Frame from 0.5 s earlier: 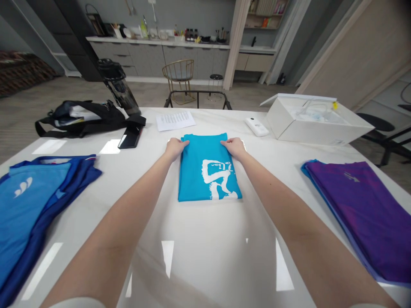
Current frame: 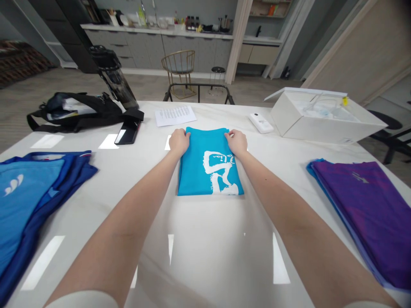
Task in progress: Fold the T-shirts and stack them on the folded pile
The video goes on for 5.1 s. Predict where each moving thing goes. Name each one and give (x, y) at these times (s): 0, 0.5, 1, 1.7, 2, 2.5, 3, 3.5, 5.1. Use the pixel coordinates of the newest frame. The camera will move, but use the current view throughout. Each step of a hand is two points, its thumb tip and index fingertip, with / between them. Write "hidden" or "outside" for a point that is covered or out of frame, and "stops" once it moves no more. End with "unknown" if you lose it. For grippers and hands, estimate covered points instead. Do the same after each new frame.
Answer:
turquoise T-shirt with white print: (209, 162) (210, 163) (210, 163) (210, 162) (210, 162) (209, 164) (209, 167) (210, 173) (218, 229)
left hand: (189, 134)/(186, 136) (203, 140)/(198, 133) (207, 139)/(203, 132) (209, 154)/(208, 148) (208, 162)/(205, 151) (209, 179)/(210, 166) (203, 197)/(197, 177) (176, 206)/(183, 197) unknown
right hand: (226, 134)/(227, 137) (214, 139)/(217, 133) (210, 139)/(213, 132) (216, 151)/(213, 146) (215, 159)/(220, 148) (212, 178)/(211, 164) (224, 192)/(226, 175) (243, 203)/(237, 196) (248, 199)/(252, 192)

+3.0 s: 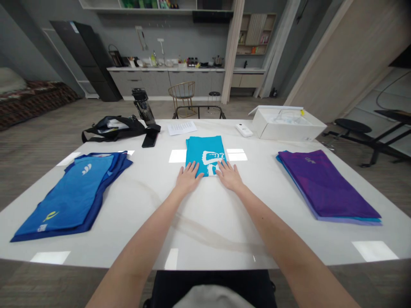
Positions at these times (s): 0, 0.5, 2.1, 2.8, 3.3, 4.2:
turquoise T-shirt with white print: (206, 156) (207, 159) (215, 201) (216, 201) (215, 201) (383, 200)
left hand: (203, 173)/(199, 164) (186, 178)/(190, 175) unknown
right hand: (216, 171)/(218, 162) (229, 176)/(226, 174) (232, 174)/(236, 172) (227, 172)/(228, 168) (227, 172)/(229, 170) unknown

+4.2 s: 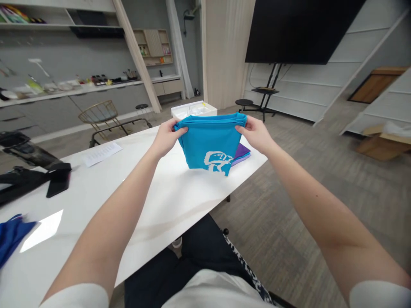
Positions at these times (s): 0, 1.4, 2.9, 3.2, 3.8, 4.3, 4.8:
turquoise T-shirt with white print: (211, 144) (222, 145) (204, 147) stops
blue Yantai Marathon T-shirt: outside outside outside outside outside outside (82, 199)
left hand: (188, 129)/(186, 127) (204, 136)/(203, 130) (81, 224)/(87, 223) outside outside outside (88, 202)/(92, 200)

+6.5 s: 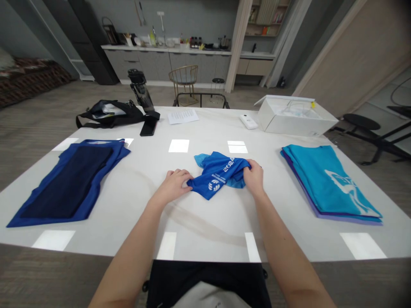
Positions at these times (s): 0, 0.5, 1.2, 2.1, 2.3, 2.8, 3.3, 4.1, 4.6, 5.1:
blue Yantai Marathon T-shirt: (218, 173) (220, 171) (217, 173) (209, 191) (209, 189) (209, 188) (211, 172) (208, 184) (207, 185) (207, 181)
left hand: (193, 188)/(195, 179) (192, 172)/(194, 177) (183, 169)/(185, 160) (182, 160)/(186, 161) (193, 170)/(183, 159) (185, 182)/(185, 180) (174, 166)/(166, 160) (157, 178)/(156, 177) (177, 175)/(173, 173) (179, 168)/(176, 164)
right hand: (245, 167)/(239, 163) (238, 174)/(232, 173) (213, 178)/(211, 172) (235, 160)/(234, 161) (228, 165)/(231, 163) (221, 177)/(221, 179) (257, 159)/(258, 156) (262, 183)/(271, 188) (251, 179)/(254, 178) (248, 162)/(249, 157)

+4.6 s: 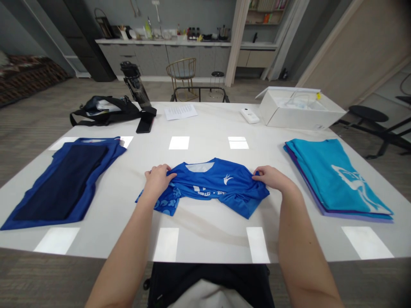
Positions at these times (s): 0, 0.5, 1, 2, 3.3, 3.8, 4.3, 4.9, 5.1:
blue Yantai Marathon T-shirt: (207, 183) (207, 179) (205, 182) (211, 153) (210, 181) (211, 186) stops
left hand: (175, 173)/(171, 171) (177, 166)/(174, 162) (173, 175)/(169, 174) (208, 174)/(212, 170) (198, 227)/(202, 223) (212, 223)/(216, 218) (193, 217)/(196, 215) (175, 198)/(182, 180) (202, 223)/(213, 209)
right hand: (252, 176)/(255, 176) (249, 158)/(251, 153) (235, 166)/(238, 167) (227, 177)/(226, 169) (250, 233)/(249, 223) (264, 256)/(259, 253) (293, 259)/(277, 248) (294, 244)/(285, 240) (279, 245)/(275, 238)

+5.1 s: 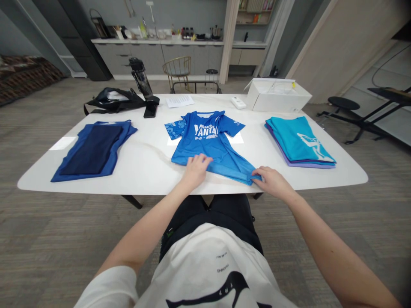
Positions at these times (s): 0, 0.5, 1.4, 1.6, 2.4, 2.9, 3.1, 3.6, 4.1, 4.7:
blue Yantai Marathon T-shirt: (207, 145) (207, 144) (209, 144) (209, 144) (209, 156) (209, 157) (209, 159) (210, 160) (210, 159) (210, 154)
left hand: (201, 168)/(209, 159) (234, 172)/(236, 171) (212, 168)/(212, 162) (207, 168)/(210, 165) (195, 185)/(194, 185) (174, 135)/(175, 134) (175, 127)/(177, 125) (167, 127)/(167, 127) (185, 120)/(184, 118) (193, 115)/(188, 112)
right hand: (254, 179)/(252, 177) (259, 174)/(259, 173) (266, 176)/(266, 176) (266, 176)/(266, 176) (260, 192)/(259, 192) (234, 137)/(234, 138) (233, 128)/(233, 127) (242, 124)/(245, 123) (231, 119)/(232, 118) (217, 113)/(220, 111)

